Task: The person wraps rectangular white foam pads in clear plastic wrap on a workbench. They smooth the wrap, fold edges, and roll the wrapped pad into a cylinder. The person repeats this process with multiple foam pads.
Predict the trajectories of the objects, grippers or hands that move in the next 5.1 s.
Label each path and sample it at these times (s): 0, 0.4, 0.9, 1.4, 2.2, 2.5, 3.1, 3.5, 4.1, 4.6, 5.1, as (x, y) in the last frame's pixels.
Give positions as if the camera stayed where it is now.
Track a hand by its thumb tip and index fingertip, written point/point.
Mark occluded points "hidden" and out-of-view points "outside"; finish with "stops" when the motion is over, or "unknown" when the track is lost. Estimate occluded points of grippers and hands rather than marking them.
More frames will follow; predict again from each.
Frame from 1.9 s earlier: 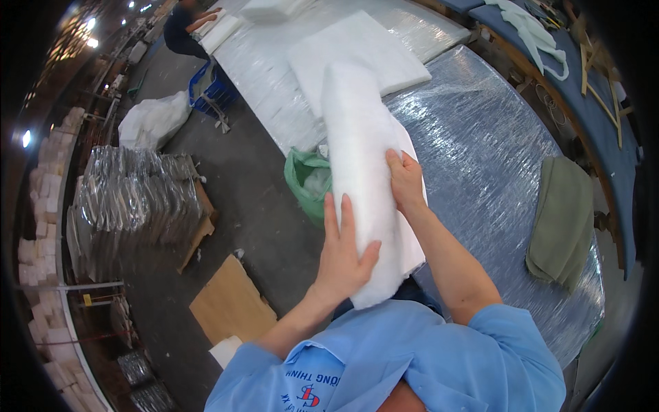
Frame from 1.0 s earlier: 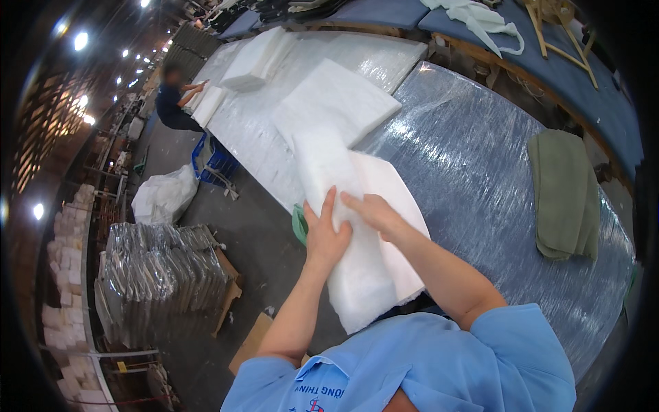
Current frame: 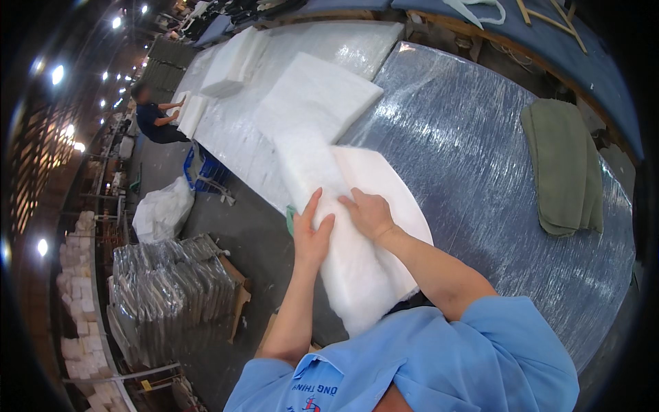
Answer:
left hand: (331, 218)/(320, 191) (332, 213)/(321, 186) (332, 217)/(321, 190) (336, 212)/(324, 186) (331, 210)/(321, 184) (336, 209)/(314, 180) (348, 255)/(332, 220) (352, 250)/(337, 216) (345, 250)/(331, 217) (354, 275)/(327, 240) (359, 275)/(333, 241)
right hand: (341, 199)/(355, 204) (341, 195)/(355, 206) (341, 198)/(356, 204) (346, 202)/(360, 210) (357, 223)/(368, 222) (353, 229)/(365, 224) (355, 232)/(364, 219) (394, 223)/(397, 223) (374, 265)/(383, 256) (378, 267)/(381, 256) (366, 262)/(375, 251)

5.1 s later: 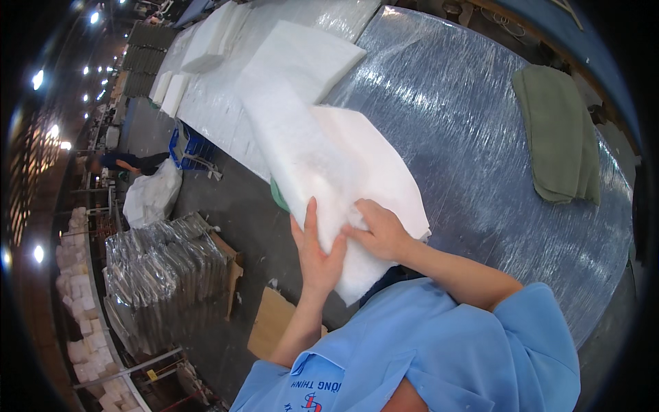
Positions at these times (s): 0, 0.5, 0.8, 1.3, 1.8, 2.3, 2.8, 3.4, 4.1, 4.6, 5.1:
wad of white batting scraps: (355, 218) (364, 232) (369, 241) (392, 192) (392, 220) (354, 214) (345, 210) (377, 187) hidden hidden hidden
left hand: (343, 237)/(312, 201) (335, 236)/(305, 201) (341, 243)/(305, 203) (340, 247)/(304, 213) (338, 244)/(304, 213) (343, 249)/(309, 216) (342, 248)/(319, 214) (309, 227)/(285, 199) (301, 149)/(272, 129) (303, 150)/(271, 128) (305, 147)/(277, 118)
right hand: (350, 224)/(360, 212) (360, 239)/(373, 227) (360, 244)/(368, 238) (386, 196)/(392, 185) (382, 227)/(390, 220) (351, 217)/(357, 208) (335, 212)/(352, 213) (364, 187)/(376, 180) (320, 121)/(322, 132) (337, 132)/(346, 141) (295, 106)/(314, 109)

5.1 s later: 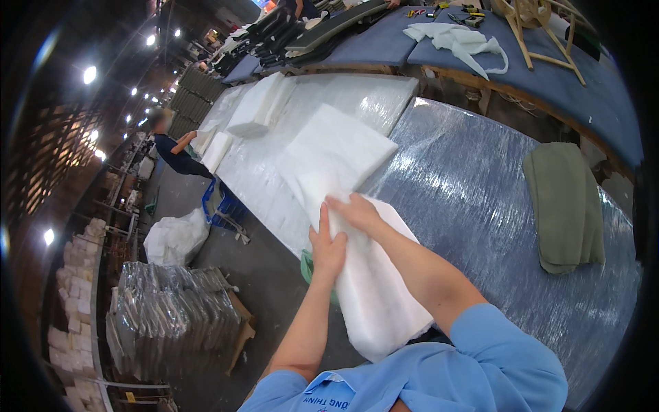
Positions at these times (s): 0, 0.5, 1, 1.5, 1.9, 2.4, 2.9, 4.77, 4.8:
wad of white batting scraps: hidden hidden (367, 206) (341, 196) (356, 207) (363, 216) (371, 225) (405, 253) (413, 251)
left hand: (341, 236)/(320, 207) (332, 221)/(314, 202) (317, 200)/(318, 195) (327, 195)/(324, 182) (331, 198)/(334, 189) (327, 197)/(329, 186) (314, 210)/(316, 197) (332, 170)/(325, 159) (333, 164)/(324, 153)
right hand: (336, 199)/(351, 202) (343, 212)/(356, 214) (361, 215)/(367, 198) (336, 203)/(341, 194) (361, 214)/(358, 206) (353, 197)/(360, 186) (363, 227)/(372, 226) (400, 247)/(405, 236) (405, 248)/(409, 237)

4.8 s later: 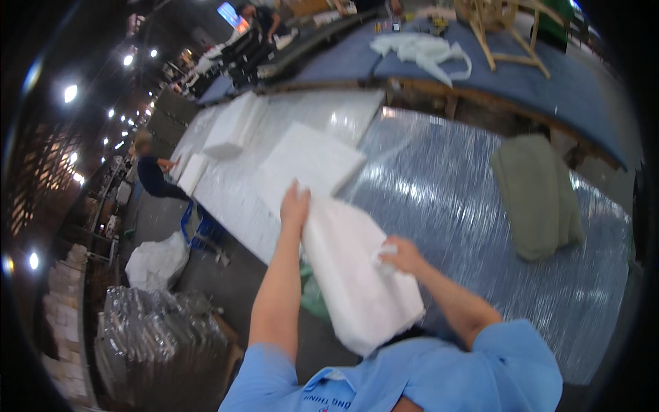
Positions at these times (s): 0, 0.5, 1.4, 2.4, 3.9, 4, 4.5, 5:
white foam pad covered in batting: (358, 273) (351, 285) (360, 264) (363, 242) (351, 224) (342, 222) (360, 234) (342, 248)
wad of white batting scraps: (385, 257) (418, 266) (331, 246) hidden hidden hidden hidden hidden
left hand: (304, 184)/(295, 175) (311, 292)/(317, 282) (342, 253)/(323, 241) (331, 312)/(334, 311) (306, 219)/(321, 193) (304, 234)/(312, 202) (394, 287)/(343, 259) (375, 310)/(326, 288)
right hand: (377, 256)/(380, 245) (415, 264)/(415, 253) (354, 249)/(356, 206) (390, 275)/(402, 216) (368, 262)/(376, 232) (372, 270)/(381, 239) (383, 312)/(390, 278) (378, 284)/(364, 269)

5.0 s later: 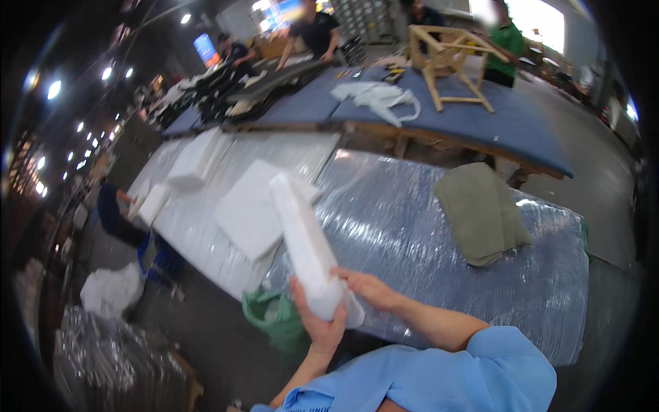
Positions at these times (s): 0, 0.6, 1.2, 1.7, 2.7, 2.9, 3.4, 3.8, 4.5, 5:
white foam pad covered in batting: (311, 250) (316, 254) (316, 244) (320, 247) (305, 253) (304, 255) (299, 258) (289, 258) (280, 258) (288, 262)
left hand: (343, 306)/(297, 285) (315, 310)/(316, 268) (335, 289)/(356, 269) (343, 283)/(341, 275) (330, 273)/(333, 263) (311, 272)/(309, 250) (333, 323)/(307, 282) (321, 326)/(297, 283) (307, 321)/(287, 278) (310, 328)/(280, 281)
right hand: (345, 282)/(330, 272) (327, 319)/(348, 278) (330, 299)/(349, 289) (354, 282)/(356, 281) (323, 292)/(334, 282) (326, 287)/(336, 287) (327, 278)/(324, 286) (306, 284)/(312, 289) (289, 318)/(305, 305) (298, 291)/(300, 296)

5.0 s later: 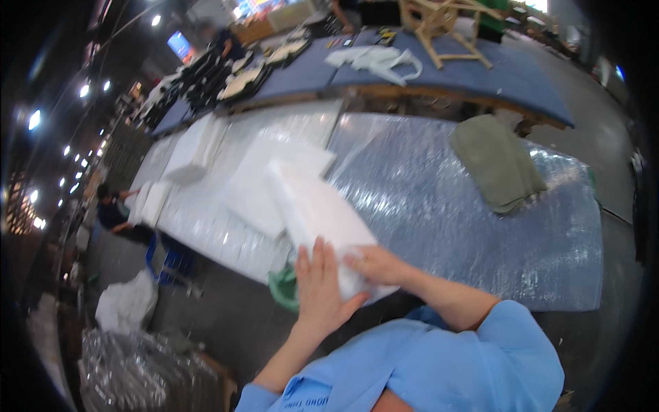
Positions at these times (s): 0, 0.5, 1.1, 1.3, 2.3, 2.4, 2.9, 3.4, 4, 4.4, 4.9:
white foam pad covered in batting: (327, 227) (332, 223) (350, 218) (355, 212) (354, 218) (351, 221) (355, 214) (346, 218) (343, 221) (337, 228) (339, 229)
left hand: (364, 297)/(325, 248) (369, 293)/(336, 245) (364, 270)/(352, 243) (364, 261)/(359, 240) (363, 261)/(336, 225) (359, 263)/(331, 228) (367, 271)/(323, 230) (347, 265)/(335, 234) (347, 266)/(335, 232) (336, 273)/(322, 239) (324, 277)/(302, 246)
right hand: (344, 257)/(344, 264) (343, 252)/(341, 259) (354, 245)/(354, 252) (357, 237)/(355, 246) (363, 232)/(365, 236) (369, 227)/(371, 232) (355, 251)/(359, 255) (352, 251)/(357, 259) (351, 230)/(351, 234) (361, 268)/(359, 262) (379, 274)/(372, 261)

